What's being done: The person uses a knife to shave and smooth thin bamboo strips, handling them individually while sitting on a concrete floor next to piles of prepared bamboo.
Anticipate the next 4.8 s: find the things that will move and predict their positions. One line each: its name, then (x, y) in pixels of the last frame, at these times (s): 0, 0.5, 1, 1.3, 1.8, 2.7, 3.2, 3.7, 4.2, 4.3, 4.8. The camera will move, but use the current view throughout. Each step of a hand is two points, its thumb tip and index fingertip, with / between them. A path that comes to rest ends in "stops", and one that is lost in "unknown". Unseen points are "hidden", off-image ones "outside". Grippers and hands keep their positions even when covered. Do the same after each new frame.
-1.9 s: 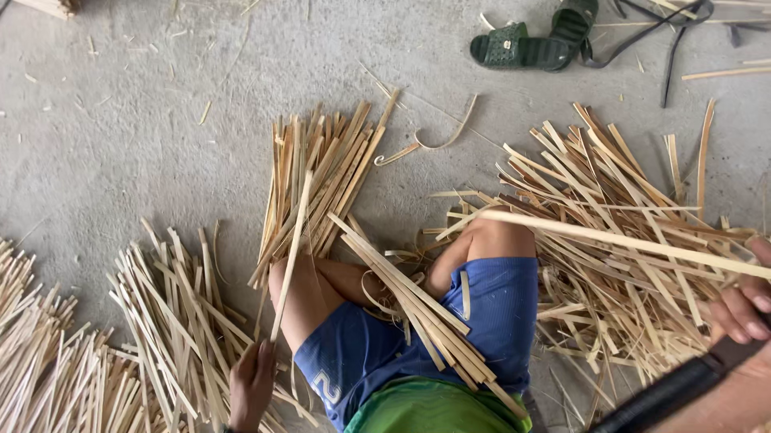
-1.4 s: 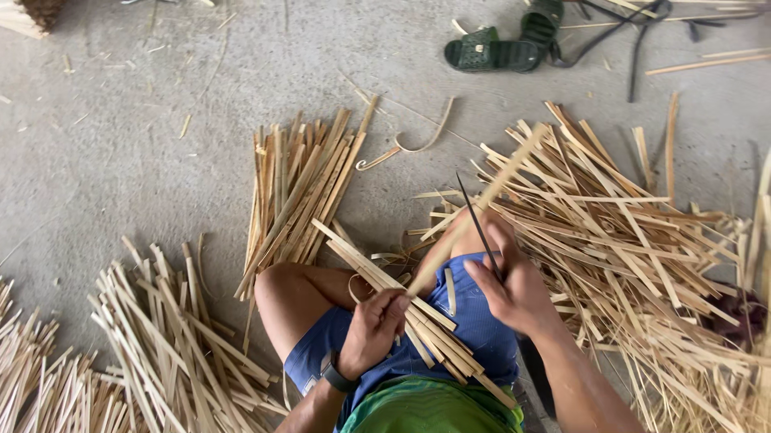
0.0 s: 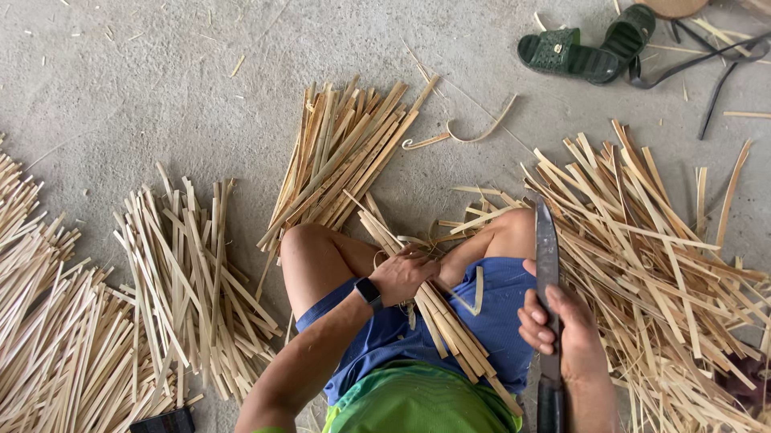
large knife with black handle: (549, 315) (491, 297) (476, 290) (473, 287) (471, 288) (493, 294) (529, 287) (456, 308) (503, 307) (508, 305) (571, 317)
thin bamboo strip: (410, 255) (437, 232) (437, 236) (439, 241) (437, 247) (451, 239) (451, 228) (349, 337) (288, 335) (326, 301) (291, 285)
peeled bamboo layer: hidden hidden hidden hidden hidden hidden (498, 227) (420, 290) (437, 315) (440, 311) (472, 339)
left hand: (425, 275)/(434, 272) (437, 239)/(451, 220) (439, 243)/(450, 223) (441, 249)/(449, 227) (434, 252)/(442, 235) (436, 244)/(456, 234) (465, 241)/(466, 220) (336, 296)/(356, 303) (238, 303)/(279, 308) (318, 317)/(338, 334) (321, 337)/(334, 354)
right hand: (553, 285)/(526, 261) (507, 271)/(480, 297) (478, 281)/(463, 308) (477, 284)/(461, 311) (468, 274)/(458, 307) (505, 258)/(468, 241) (557, 251)/(506, 222) (448, 265)/(418, 288) (514, 262)/(474, 281) (519, 261)/(479, 280) (599, 284)/(541, 298)

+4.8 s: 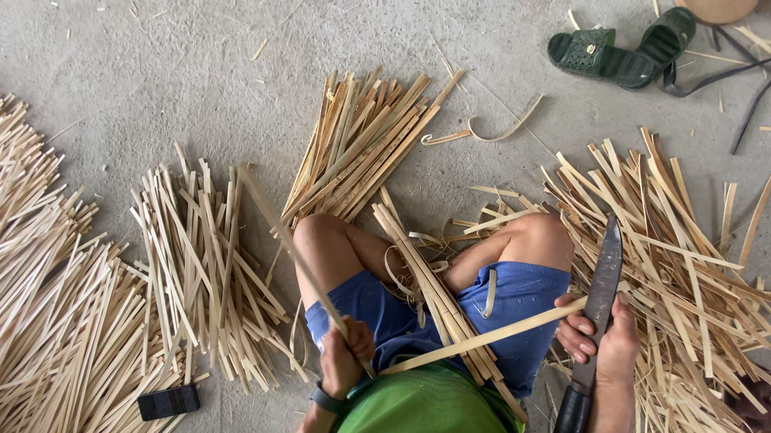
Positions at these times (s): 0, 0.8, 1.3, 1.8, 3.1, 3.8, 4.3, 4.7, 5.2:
large knife with black handle: (594, 325) (727, 409) (624, 280) (627, 274) (553, 324) (521, 312) (500, 300) (500, 297) (508, 299)
thin bamboo strip: (307, 271) (370, 167) (560, 265) (459, 259) hidden hidden hidden hidden hidden
peeled bamboo layer: (488, 338) (659, 277) hidden hidden hidden hidden hidden hidden hidden
thin bamboo strip: hidden hidden hidden hidden (425, 265) (455, 229) (460, 236) (461, 238) (467, 240)
left hand: (334, 324)/(347, 341) (343, 270)/(355, 279) (431, 319)/(444, 323) (375, 299)/(379, 306) (442, 310)/(457, 304) (453, 232)/(471, 201) (457, 238)/(470, 213) (459, 242)/(471, 215) (463, 237)/(470, 227)
right hand: (628, 294)/(563, 302) (687, 326)/(630, 312) (596, 252)/(603, 224) (591, 242)/(589, 230) (553, 311)/(524, 272) (536, 293)/(498, 266) (504, 292)/(477, 310) (501, 290)/(474, 286) (520, 322)/(501, 306)

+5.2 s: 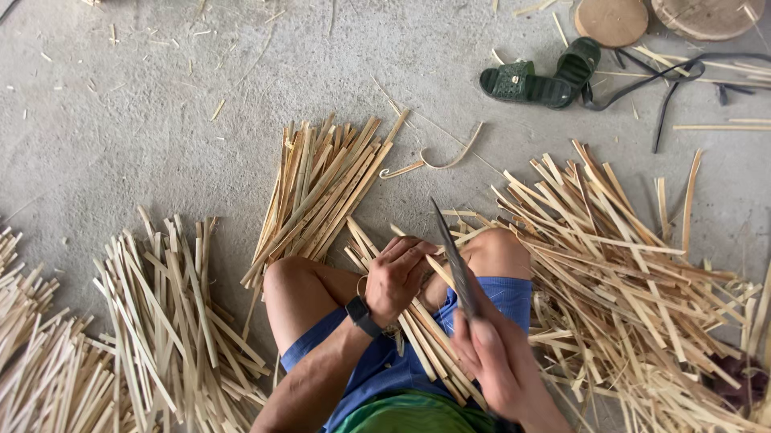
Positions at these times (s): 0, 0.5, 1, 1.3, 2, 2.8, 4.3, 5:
large knife with black handle: (470, 307) (457, 306) (523, 313) (521, 301) (479, 321) hidden (453, 307) (455, 308)
thin bamboo strip: (430, 260) (424, 265) (405, 246) (417, 245) (241, 351) (142, 287) (244, 289) (244, 289)
peeled bamboo layer: hidden hidden (467, 245) (478, 242) (435, 330) (603, 274) hidden hidden
left hand: (426, 258)/(431, 248) (436, 269)/(434, 262) (399, 244)/(409, 255) (435, 250)/(438, 246) (217, 354)/(251, 351) (170, 366)/(185, 378) (416, 258)/(420, 245) (428, 286)/(426, 253)
right hand: (483, 326)/(465, 315) (466, 270)/(457, 313) (535, 256)/(506, 250) (543, 258)/(498, 236) (478, 277)/(442, 299) (596, 300)/(548, 300) (455, 295)/(437, 320) (448, 289)/(424, 268)

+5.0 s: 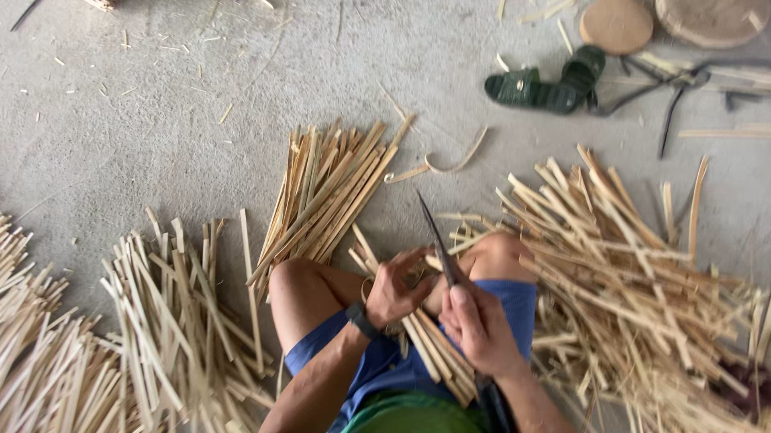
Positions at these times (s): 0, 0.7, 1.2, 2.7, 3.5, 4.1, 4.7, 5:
large knife with black handle: (461, 301) (536, 305) (515, 303) (545, 329) (459, 301) (461, 302) (468, 293) (469, 307)
thin bamboo strip: (428, 261) (389, 241) (461, 275) hidden hidden hidden hidden hidden
peeled bamboo layer: hidden (470, 240) (542, 256) hidden hidden hidden hidden hidden
thin bamboo strip: hidden hidden hidden (398, 243) (423, 251) (421, 250) (435, 248) (428, 258)
left hand: (434, 279)/(431, 246) (392, 236)/(398, 242) (466, 290)/(465, 272) (411, 277)/(408, 236) (426, 259)/(432, 239) (425, 264)/(431, 243) (436, 264)/(442, 239) (441, 261)/(437, 259)
right hand: (454, 282)/(430, 261) (558, 262)/(517, 242) (538, 268)/(489, 271) (567, 281)/(510, 272) (460, 290)/(433, 298) (470, 312)/(450, 260) (467, 274)/(451, 238) (476, 280)/(466, 309)

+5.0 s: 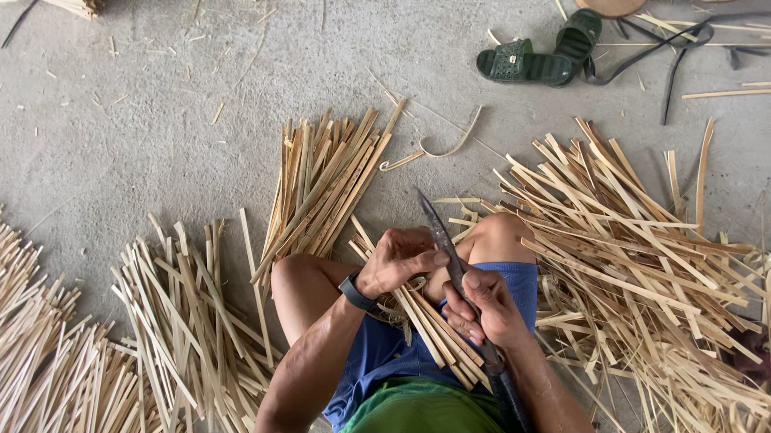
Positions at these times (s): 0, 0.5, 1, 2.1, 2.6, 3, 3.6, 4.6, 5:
large knife with black handle: (470, 303) (635, 288) (454, 347) (465, 330) (628, 325) (535, 312) (503, 306) (469, 302) (468, 303)
thin bamboo strip: (428, 255) (369, 238) (466, 163) (441, 293) (194, 275) hidden hidden hidden hidden
thin bamboo strip: hidden hidden hidden hidden hidden (413, 298) (428, 261) (433, 251) (431, 253)
left hand: (441, 258)/(437, 256) (357, 237)/(371, 241) (361, 298)/(371, 299) (365, 340)/(376, 339) (196, 324)/(188, 319) (413, 315)/(431, 304) (422, 256)/(432, 243) (435, 259)/(438, 240) (429, 255)/(434, 240)
right hand: (475, 275)/(467, 304) (664, 247)/(618, 261) (431, 324)/(423, 270) (459, 296)/(447, 312) (659, 274)/(650, 260) (525, 280)/(521, 279) (496, 296)/(490, 254) (467, 297)/(437, 276) (469, 314)/(445, 270)

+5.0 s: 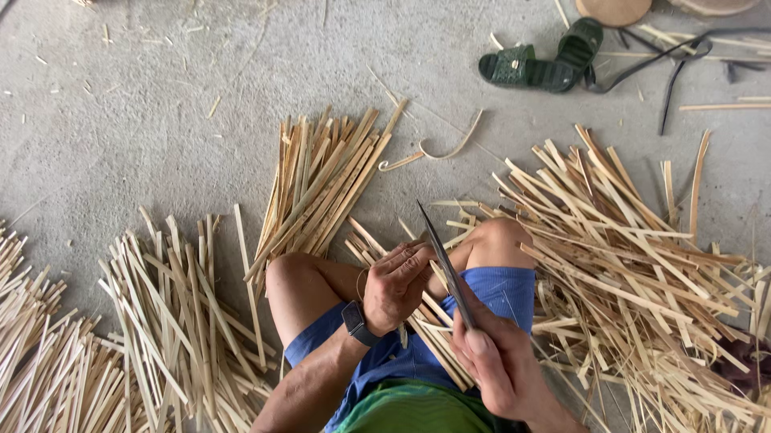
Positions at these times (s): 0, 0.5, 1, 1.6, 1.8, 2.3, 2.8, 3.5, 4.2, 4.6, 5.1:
large knife with black handle: (467, 313) (466, 313) (457, 314) (522, 316) (527, 312) (466, 340) (501, 324) (539, 329) (580, 335) (478, 318) (463, 314)
thin bamboo strip: (430, 262) (426, 258) (424, 266) (404, 249) (415, 245) (393, 304) (280, 325) (214, 281) hidden hidden hidden
peeled bamboo layer: hidden hidden hidden (466, 246) (473, 243) (446, 290) (453, 335) (611, 257) hidden hidden hidden
thin bamboo strip: hidden hidden hidden hidden hidden hidden hidden hidden (413, 290) (422, 260) (425, 260)
left hand: (428, 264)/(433, 249) (425, 269)/(429, 250) (434, 273)/(433, 266) (396, 254)/(407, 262) (412, 282)/(420, 250) (399, 309)/(395, 323) (259, 319)/(288, 327) (209, 374)/(226, 396) (420, 305)/(429, 300) (422, 261)/(430, 245) (426, 263)/(431, 247)
right hand: (468, 324)/(445, 279) (465, 318)/(444, 274) (469, 289)/(445, 313) (532, 278)/(499, 252) (547, 263)/(518, 258) (472, 284)/(448, 322) (512, 285)/(477, 311) (625, 287)/(574, 290) (602, 295)/(545, 287) (483, 303)/(465, 323) (461, 311)/(438, 275)

